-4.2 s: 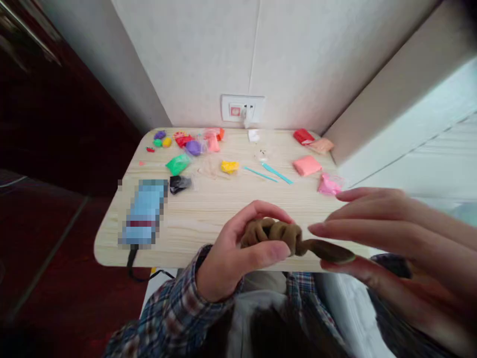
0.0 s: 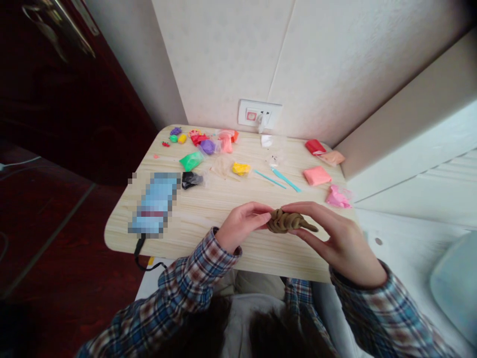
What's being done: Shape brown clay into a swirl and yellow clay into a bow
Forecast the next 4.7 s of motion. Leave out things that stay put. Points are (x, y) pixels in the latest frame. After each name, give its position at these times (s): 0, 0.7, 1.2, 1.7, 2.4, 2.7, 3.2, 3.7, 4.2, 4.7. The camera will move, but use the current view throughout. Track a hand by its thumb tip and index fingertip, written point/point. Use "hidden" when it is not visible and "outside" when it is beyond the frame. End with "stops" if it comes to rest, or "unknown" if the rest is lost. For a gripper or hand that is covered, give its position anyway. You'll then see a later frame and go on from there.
brown clay swirl: (285, 222) (263, 221) (262, 220) (262, 215) (265, 211) (270, 208) (280, 210) (291, 215) (290, 216) (286, 198)
left hand: (276, 217)/(273, 213) (256, 230)/(262, 212) (261, 225)/(259, 218) (257, 213)/(256, 206) (256, 220)/(260, 211) (262, 224)/(267, 215) (266, 227)/(274, 218) (272, 231)/(292, 220) (270, 223)/(276, 216) (278, 217)/(288, 206)
right hand: (292, 229)/(285, 212) (262, 230)/(258, 214) (262, 234)/(258, 214) (267, 235)/(269, 223) (271, 227)/(271, 222) (279, 225)/(277, 228) (284, 226)/(286, 221) (301, 229)/(293, 224) (300, 230)/(293, 221) (295, 210)/(293, 200)

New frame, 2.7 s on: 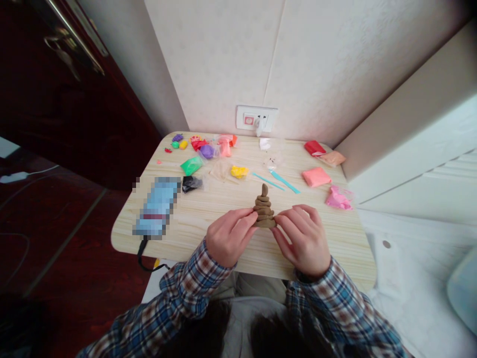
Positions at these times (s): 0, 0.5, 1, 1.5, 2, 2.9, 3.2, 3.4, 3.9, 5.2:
brown clay swirl: (263, 210) (270, 212) (278, 217) (275, 217) (272, 200) (267, 216) (264, 216) (261, 208) (260, 207) (275, 236)
left hand: (255, 225)/(260, 217) (256, 229)/(264, 220) (259, 232)/(275, 221) (255, 224)/(260, 217) (264, 219)/(271, 208) (252, 210)/(254, 203) (256, 209)/(252, 202) (255, 203)/(252, 199) (252, 201)/(250, 197) (286, 223)/(284, 216)
right hand: (273, 227)/(271, 229) (276, 227)/(277, 222) (290, 230)/(279, 225) (287, 231)/(277, 222) (283, 211)/(279, 202) (282, 219)/(278, 207) (285, 204)/(262, 216) (271, 201)/(262, 209) (271, 192)/(261, 168) (298, 219)/(281, 219)

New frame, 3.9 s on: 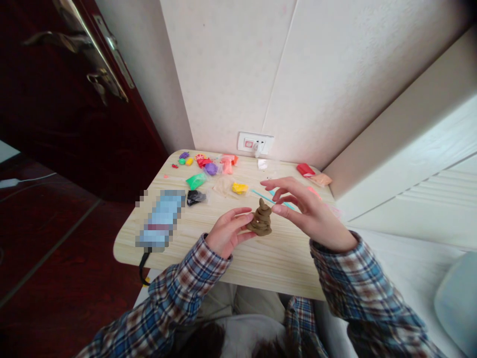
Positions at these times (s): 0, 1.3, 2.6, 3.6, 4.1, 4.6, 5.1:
brown clay swirl: (261, 220) (275, 241) (283, 252) (295, 269) (297, 272) (298, 284) (296, 296)
left hand: (254, 214)/(252, 210) (284, 230)/(282, 227) (289, 239)/(289, 233) (298, 259)/(300, 248) (296, 262)/(301, 248) (301, 268)/(305, 265) (296, 266)/(315, 272)
right hand: (272, 206)/(263, 186) (293, 227)/(280, 227) (301, 229)/(294, 229) (321, 245)/(300, 249) (333, 256)/(297, 242) (337, 259)/(314, 270) (353, 274)/(319, 285)

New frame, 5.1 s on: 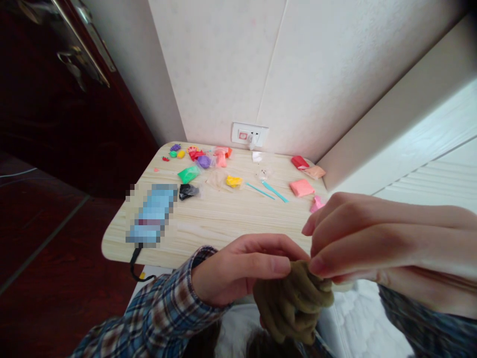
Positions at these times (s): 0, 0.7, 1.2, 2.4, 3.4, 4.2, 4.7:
brown clay swirl: (294, 299) (296, 309) (298, 309) (298, 298) (286, 283) (280, 248) (279, 247)
left hand: (294, 267)/(312, 269) (292, 272)/(312, 285) (296, 274)/(310, 278) (300, 269)/(304, 273) (289, 261)/(297, 261) (293, 260)/(290, 240) (292, 258)/(290, 239)
right hand: (359, 277)/(320, 288) (370, 295)/(335, 291) (350, 292)/(329, 277) (347, 295)/(323, 281) (357, 252)/(321, 250) (314, 252)/(305, 237) (305, 242)/(305, 244)

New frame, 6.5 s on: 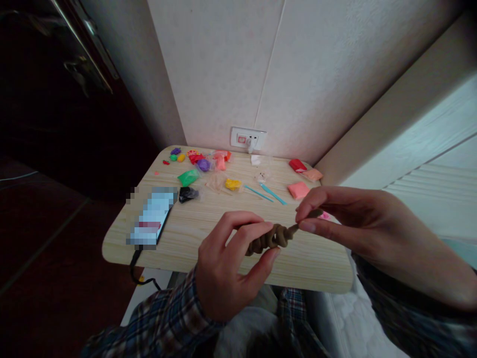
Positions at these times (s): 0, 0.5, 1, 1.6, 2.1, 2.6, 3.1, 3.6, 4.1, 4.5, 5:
brown clay swirl: (268, 239) (262, 238) (258, 239) (272, 263) (272, 261) (263, 243) (266, 247) (273, 259) (276, 268) (272, 273) (276, 274)
left hand: (271, 244)/(274, 229) (266, 240)/(270, 228) (268, 243)/(268, 232) (282, 260)/(277, 246) (281, 257)/(276, 244) (276, 248)/(269, 232) (269, 237)/(267, 229) (280, 246)/(277, 243) (286, 257)/(281, 249) (277, 259)/(279, 252) (282, 260)/(281, 255)
right hand: (295, 225)/(299, 227) (300, 219)/(306, 225) (309, 212)/(310, 216) (320, 228)/(317, 224) (322, 240)/(304, 234) (313, 251)/(300, 250) (301, 255)/(294, 240) (317, 264)/(301, 267) (302, 258)/(302, 255) (319, 251)/(306, 251) (308, 253)/(309, 256)

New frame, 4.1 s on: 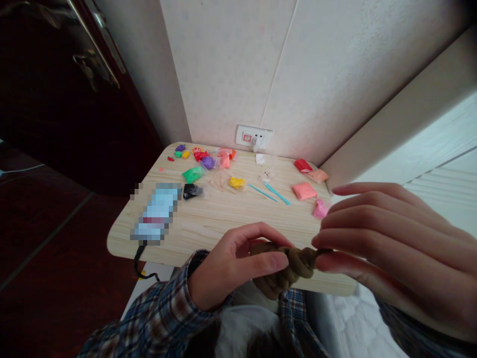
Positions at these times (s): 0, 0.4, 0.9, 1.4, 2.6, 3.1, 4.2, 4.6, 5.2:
brown clay swirl: (286, 268) (282, 274) (286, 275) (291, 270) (286, 260) (288, 262) (231, 218) (189, 164) (172, 163)
left hand: (298, 258)/(290, 249) (289, 259)/(287, 253) (294, 261)/(290, 256) (297, 255)/(293, 251) (290, 247)/(287, 240) (293, 252)/(289, 244) (220, 207)/(230, 203) (126, 186)/(134, 182) (153, 171)/(155, 166)
right hand: (316, 260)/(314, 257) (332, 254)/(320, 253) (321, 255)/(322, 258) (332, 251)/(324, 254) (332, 254)/(320, 254) (336, 257)/(316, 262) (234, 215)/(231, 202) (191, 163)/(192, 158) (173, 163)/(168, 158)

